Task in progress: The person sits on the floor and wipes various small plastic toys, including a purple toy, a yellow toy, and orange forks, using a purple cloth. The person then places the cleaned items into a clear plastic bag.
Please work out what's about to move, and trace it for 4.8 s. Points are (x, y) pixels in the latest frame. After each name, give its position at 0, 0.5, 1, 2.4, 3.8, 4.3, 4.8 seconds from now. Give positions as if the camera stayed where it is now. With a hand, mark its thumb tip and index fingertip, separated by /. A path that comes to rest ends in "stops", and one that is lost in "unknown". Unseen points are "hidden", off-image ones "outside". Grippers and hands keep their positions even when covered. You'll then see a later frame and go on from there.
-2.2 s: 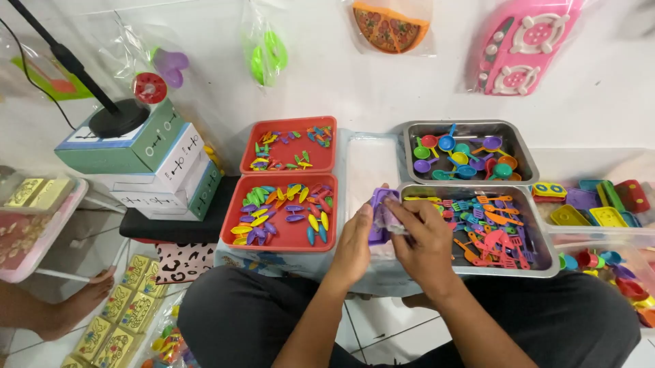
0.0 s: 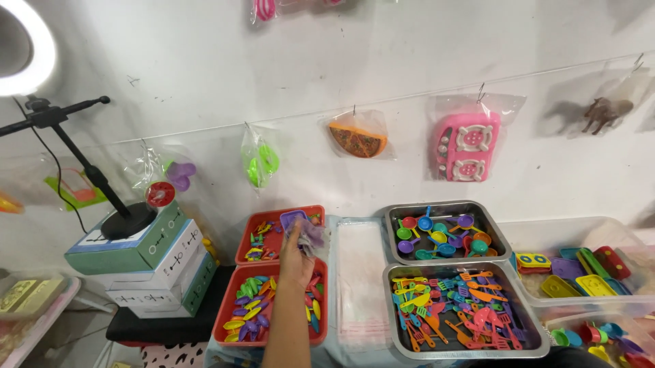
purple toy stove: (293, 221) (293, 220) (305, 239) (348, 314) (346, 311) (354, 316) (351, 310)
purple cloth: (312, 238) (314, 236) (327, 259) (361, 293) (358, 320) (362, 314) (370, 310)
left hand: (296, 223)/(298, 218) (297, 222)/(300, 219) (307, 243)/(316, 236) (329, 308)/(357, 301) (328, 321)/(342, 311) (334, 321)/(355, 313) (340, 311)/(355, 289)

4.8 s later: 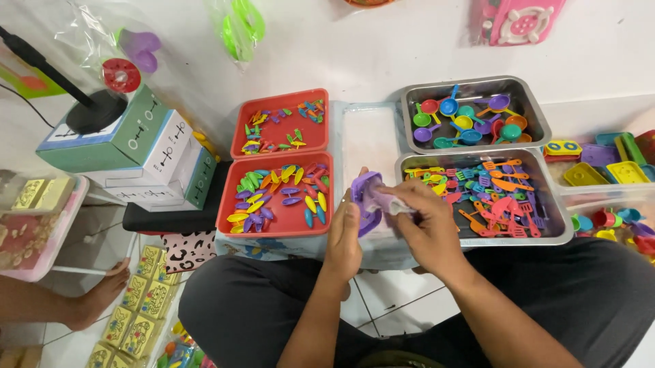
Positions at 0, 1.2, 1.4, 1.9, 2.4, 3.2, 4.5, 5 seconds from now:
purple toy stove: (365, 202) (353, 196) (352, 195) (341, 201) (340, 198) (358, 205) (356, 199) (360, 214)
purple cloth: (387, 201) (366, 218) (358, 233) (350, 234) (359, 227) (376, 212) (359, 226) (370, 210)
left hand: (352, 204)/(370, 179) (330, 197)/(356, 182) (329, 199)/(350, 179) (304, 201)/(348, 181) (318, 214)/(344, 175) (337, 208)/(364, 183) (333, 199)/(361, 191) (350, 201)/(372, 181)
right hand: (397, 214)/(377, 192) (374, 223)/(361, 211) (359, 237)/(347, 222) (356, 240)/(343, 226) (357, 236)/(348, 230) (386, 209)/(365, 202) (366, 231)/(350, 216) (372, 214)/(359, 202)

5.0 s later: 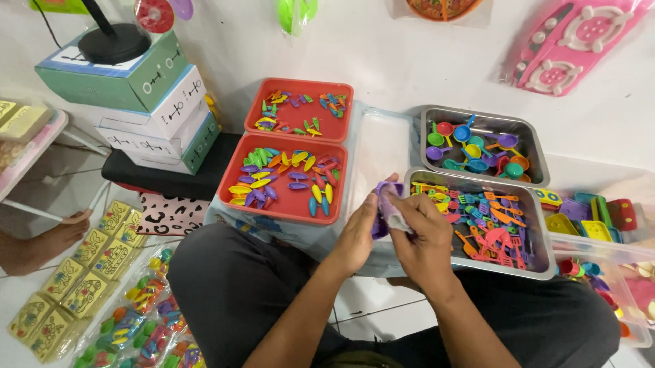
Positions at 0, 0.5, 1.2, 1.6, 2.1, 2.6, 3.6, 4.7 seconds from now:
purple toy stove: (382, 209) (379, 211) (377, 201) (377, 218) (371, 211) (367, 200) (369, 201) (380, 207)
purple cloth: (392, 206) (421, 207) (371, 223) (385, 204) (393, 202) (378, 223) (391, 210) (399, 210)
left hand: (379, 193)/(396, 180) (404, 230)/(386, 178) (345, 183)/(385, 177) (356, 184)/(399, 183) (351, 188)/(383, 183) (352, 187)/(374, 172) (347, 189)/(369, 162) (365, 193)/(386, 169)
right hand: (392, 211)/(384, 197) (400, 204)/(408, 195) (378, 233)/(363, 214) (392, 209)/(386, 195) (393, 203)/(389, 191) (374, 223)/(372, 212) (393, 209)/(386, 198) (397, 209)/(397, 199)

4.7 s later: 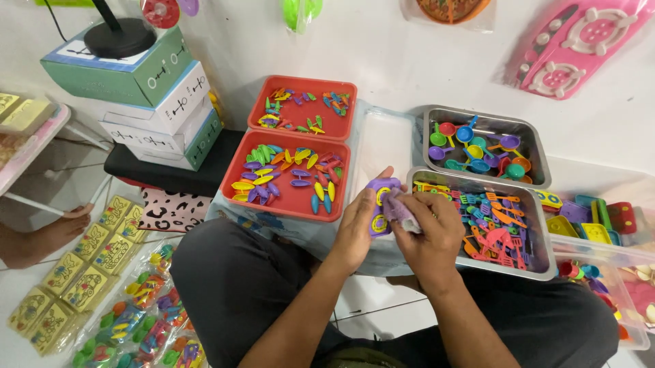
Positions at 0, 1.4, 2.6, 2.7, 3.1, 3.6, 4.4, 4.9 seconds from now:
purple toy stove: (381, 206) (385, 208) (362, 205) (371, 209) (380, 216) (365, 197) (346, 200) (399, 145)
purple cloth: (400, 210) (397, 205) (390, 219) (396, 214) (394, 218) (366, 221) (363, 242) (498, 183)
left hand: (366, 192)/(388, 169) (373, 197)/(400, 194) (330, 180)/(372, 163) (343, 183)/(382, 168) (377, 197)/(386, 237) (340, 179)/(374, 167) (321, 177)/(348, 167) (410, 144)/(399, 139)
right hand: (397, 209)/(398, 198) (400, 208)/(393, 193) (386, 220)/(385, 207) (394, 215)/(393, 202) (391, 218)/(382, 208) (377, 229)/(365, 211) (364, 240)/(351, 231) (498, 180)/(502, 173)

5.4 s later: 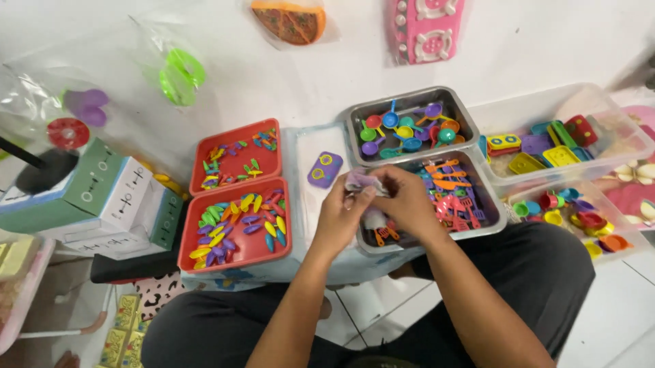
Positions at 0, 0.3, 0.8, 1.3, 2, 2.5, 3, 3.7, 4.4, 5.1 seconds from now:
purple cloth: (364, 187) (324, 221) (330, 222) (341, 240) (330, 233) hidden hidden (272, 236) (307, 243) (316, 241)
yellow toy pot: hidden hidden hidden hidden hidden hidden hidden (447, 193) (316, 220) (329, 218)
left hand: (374, 189)/(364, 172) (306, 210)/(308, 200) (322, 219)/(326, 203) (327, 218)/(334, 209) (313, 229)/(320, 218) unknown
right hand: (361, 200)/(367, 180) (361, 194)/(344, 183) (324, 237)/(331, 200) (339, 223)/(338, 215) (410, 210)/(417, 178) (598, 235)/(601, 232) (562, 229)/(563, 230) (463, 200)/(449, 176) (309, 234)/(315, 209) (321, 235)/(331, 205)

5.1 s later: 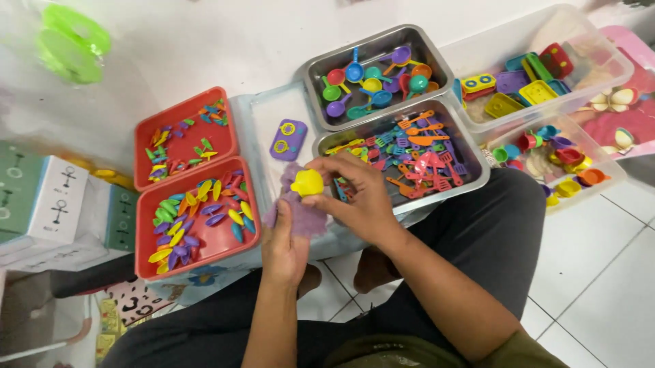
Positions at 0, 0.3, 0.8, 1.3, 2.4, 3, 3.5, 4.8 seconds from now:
purple cloth: (298, 210) (292, 214) (300, 230) (294, 217) (292, 211) (286, 205) (285, 209) (290, 218)
yellow toy pot: (308, 183) (308, 180) (301, 207) (298, 195) (299, 194) (316, 180) (303, 200) (296, 209)
left hand: (282, 205)/(302, 187) (294, 220)/(300, 190) (265, 219)/(291, 195) (279, 229)/(289, 205) (255, 218)/(282, 194) (263, 222)/(283, 201) (286, 229)/(305, 218) (275, 235)/(294, 237)
right hand: (301, 204)/(307, 168) (305, 201)/(303, 178) (305, 221)/(297, 193) (301, 220)/(294, 187) (295, 214)/(294, 185) (310, 194)/(309, 167) (304, 214)/(301, 187) (300, 221)/(306, 189)

